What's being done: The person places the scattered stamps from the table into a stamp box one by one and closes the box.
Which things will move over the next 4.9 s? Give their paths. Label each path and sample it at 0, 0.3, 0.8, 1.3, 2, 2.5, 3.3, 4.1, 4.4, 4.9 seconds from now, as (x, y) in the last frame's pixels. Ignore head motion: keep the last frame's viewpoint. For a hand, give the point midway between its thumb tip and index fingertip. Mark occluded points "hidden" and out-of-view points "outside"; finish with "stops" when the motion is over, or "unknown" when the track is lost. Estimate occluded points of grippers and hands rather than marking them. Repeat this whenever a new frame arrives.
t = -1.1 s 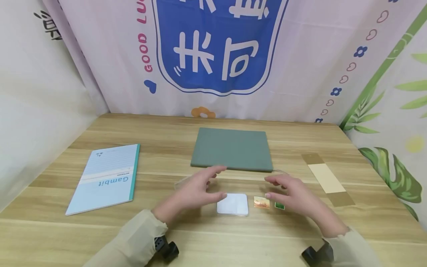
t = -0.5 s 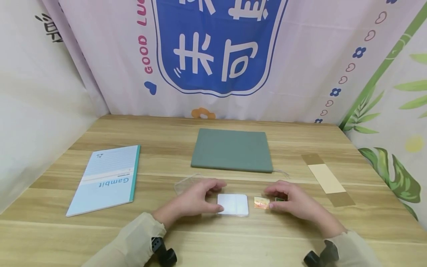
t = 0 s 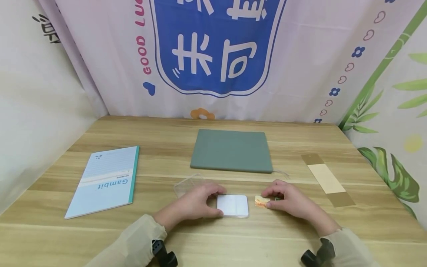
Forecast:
orange stamp: (262, 201) (262, 200) (263, 200) (262, 196) (247, 194) (233, 201) (227, 205) stops
right hand: (257, 201) (258, 200) (258, 200) (257, 192) (242, 190) (229, 196) (224, 201) (236, 192) (249, 191) (270, 195)

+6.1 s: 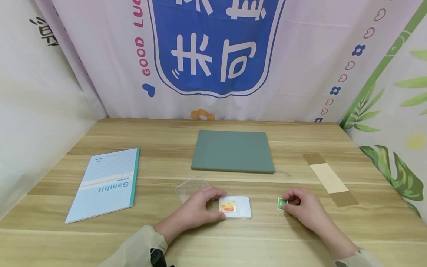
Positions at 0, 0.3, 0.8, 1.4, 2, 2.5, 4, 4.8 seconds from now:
green stamp: (282, 204) (282, 204) (273, 199) (256, 203) (246, 206) stops
left hand: (220, 205) (220, 205) (220, 206) (220, 206) (221, 205) (221, 205) (177, 199) (180, 194)
right hand: (276, 202) (276, 201) (270, 194) (253, 198) (241, 202) (239, 202) (197, 185) (192, 185)

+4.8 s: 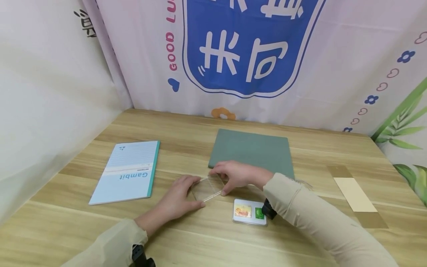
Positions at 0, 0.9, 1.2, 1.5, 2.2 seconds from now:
clear plastic box lid: (208, 188) (217, 188) (228, 190) (237, 192) (251, 207)
left hand: (197, 190) (204, 188) (213, 189) (220, 192) (234, 202)
right hand: (209, 183) (220, 183) (231, 186) (241, 191) (254, 205)

